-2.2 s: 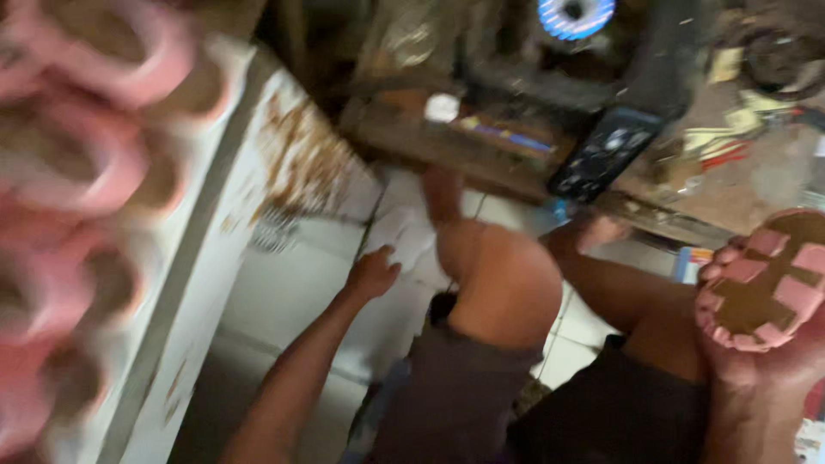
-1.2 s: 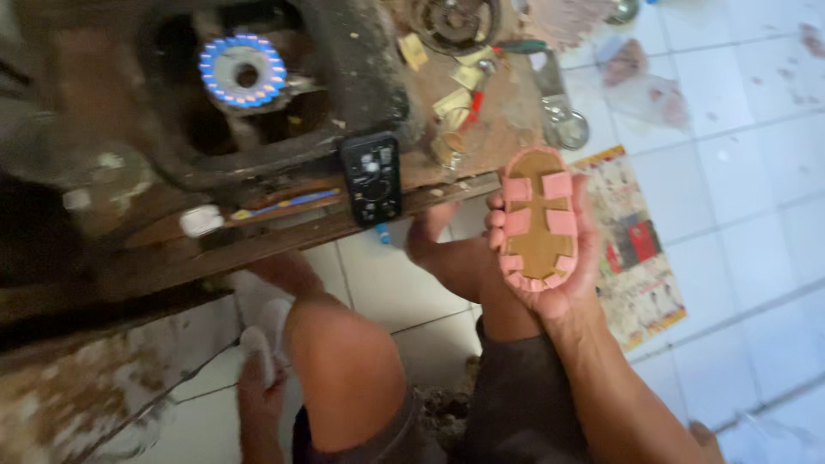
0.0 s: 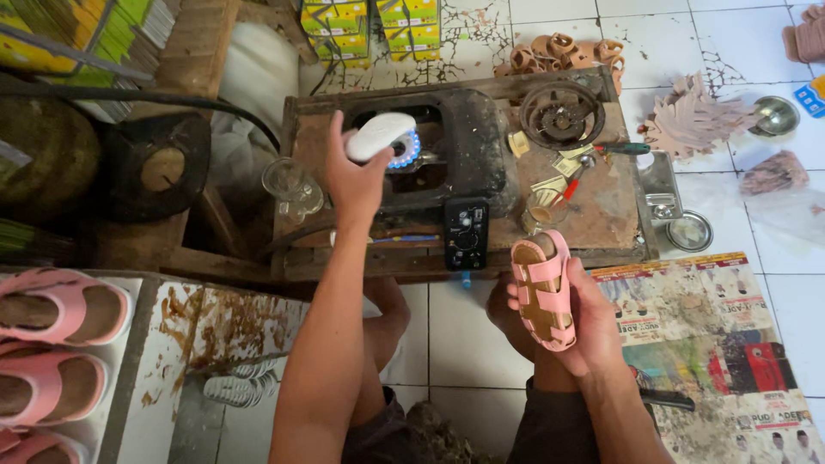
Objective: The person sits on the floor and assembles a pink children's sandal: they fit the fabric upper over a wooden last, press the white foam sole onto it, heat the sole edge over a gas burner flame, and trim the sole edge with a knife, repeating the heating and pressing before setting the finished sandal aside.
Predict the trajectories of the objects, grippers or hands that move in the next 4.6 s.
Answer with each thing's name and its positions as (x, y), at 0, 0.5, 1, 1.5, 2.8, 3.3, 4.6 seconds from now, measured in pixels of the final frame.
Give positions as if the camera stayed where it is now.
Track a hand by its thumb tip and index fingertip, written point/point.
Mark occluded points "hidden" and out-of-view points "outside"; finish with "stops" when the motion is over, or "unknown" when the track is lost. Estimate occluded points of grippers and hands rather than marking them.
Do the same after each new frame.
pink sandal upper on wooden last: (544, 290) (556, 291) (496, 224) (366, 99) (483, 220) (520, 400) outside
white foam sole: (380, 135) (376, 122) (374, 140) (296, 143) (366, 186) (435, 383) outside
left hand: (390, 151)/(340, 111) (387, 148)/(359, 113) (392, 155)/(324, 105) (312, 161)/(302, 155) (309, 166)/(351, 141) (387, 357)/(424, 314) outside/(437, 455)
right hand: (577, 261)/(532, 255) (591, 263)/(546, 253) (503, 195)/(482, 200) (356, 101)/(373, 80) (524, 186)/(478, 187) (508, 422)/(531, 351) outside

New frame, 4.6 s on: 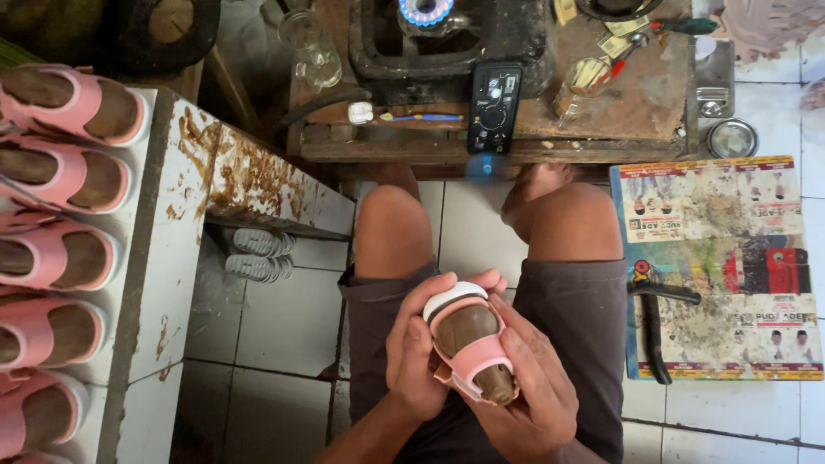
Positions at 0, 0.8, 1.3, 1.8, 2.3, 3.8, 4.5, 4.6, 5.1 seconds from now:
pink sandal upper on wooden last: (473, 351) (466, 357) (465, 357) (472, 355) (477, 363) (507, 429) (502, 435) (502, 437) (505, 441)
white foam sole: (454, 299) (445, 309) (443, 309) (444, 313) (446, 330) (499, 375) (493, 383) (494, 385) (499, 400)
left hand: (413, 324)/(451, 279) (404, 335)/(445, 292) (401, 337)/(442, 293) (409, 338)/(445, 296) (417, 354)/(441, 305) (473, 389)/(495, 379) (462, 395)/(489, 394) (463, 398)/(489, 396) (502, 450)/(506, 404)
right hand: (441, 360)/(507, 325) (431, 374)/(498, 332) (432, 376)/(496, 327) (438, 374)/(498, 321) (444, 380)/(490, 321) (514, 434)/(526, 381) (503, 437)/(518, 384) (503, 441)/(518, 386) (504, 439)/(534, 362)

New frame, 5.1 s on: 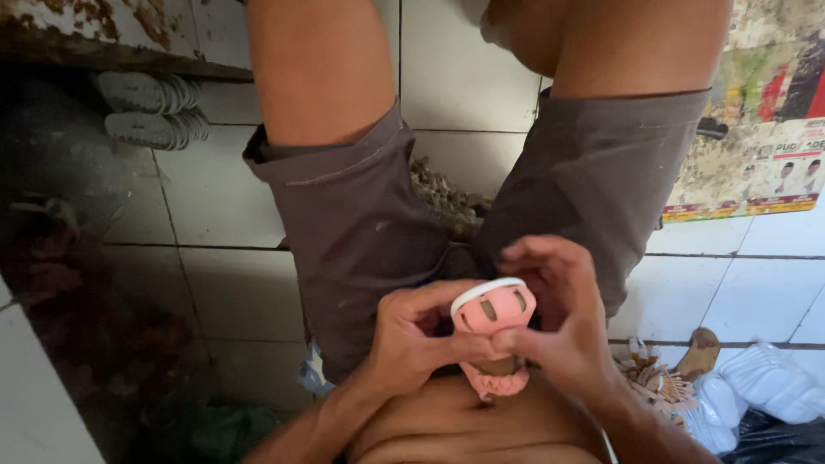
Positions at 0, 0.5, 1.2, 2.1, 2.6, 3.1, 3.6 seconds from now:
pink sandal upper on wooden last: (492, 335) (448, 260) (527, 30) (531, 52) (472, 219) (489, 254) (492, 232)
white foam sole: (486, 289) (480, 206) (533, 75) (534, 104) (528, 203) (537, 218) (543, 200)
left hand: (490, 345)/(493, 290) (452, 239)/(445, 162) (538, 113)/outside (563, 106)/(565, 10) (433, 181)/(478, 94) (505, 270)/(504, 160) (517, 257)/(502, 134)
right hand: (493, 334)/(531, 240) (492, 351)/(455, 265) (533, 150)/(622, 71) (576, 135)/(535, 126) (489, 317)/(518, 198) (557, 245)/(567, 176) (576, 223)/(564, 179)

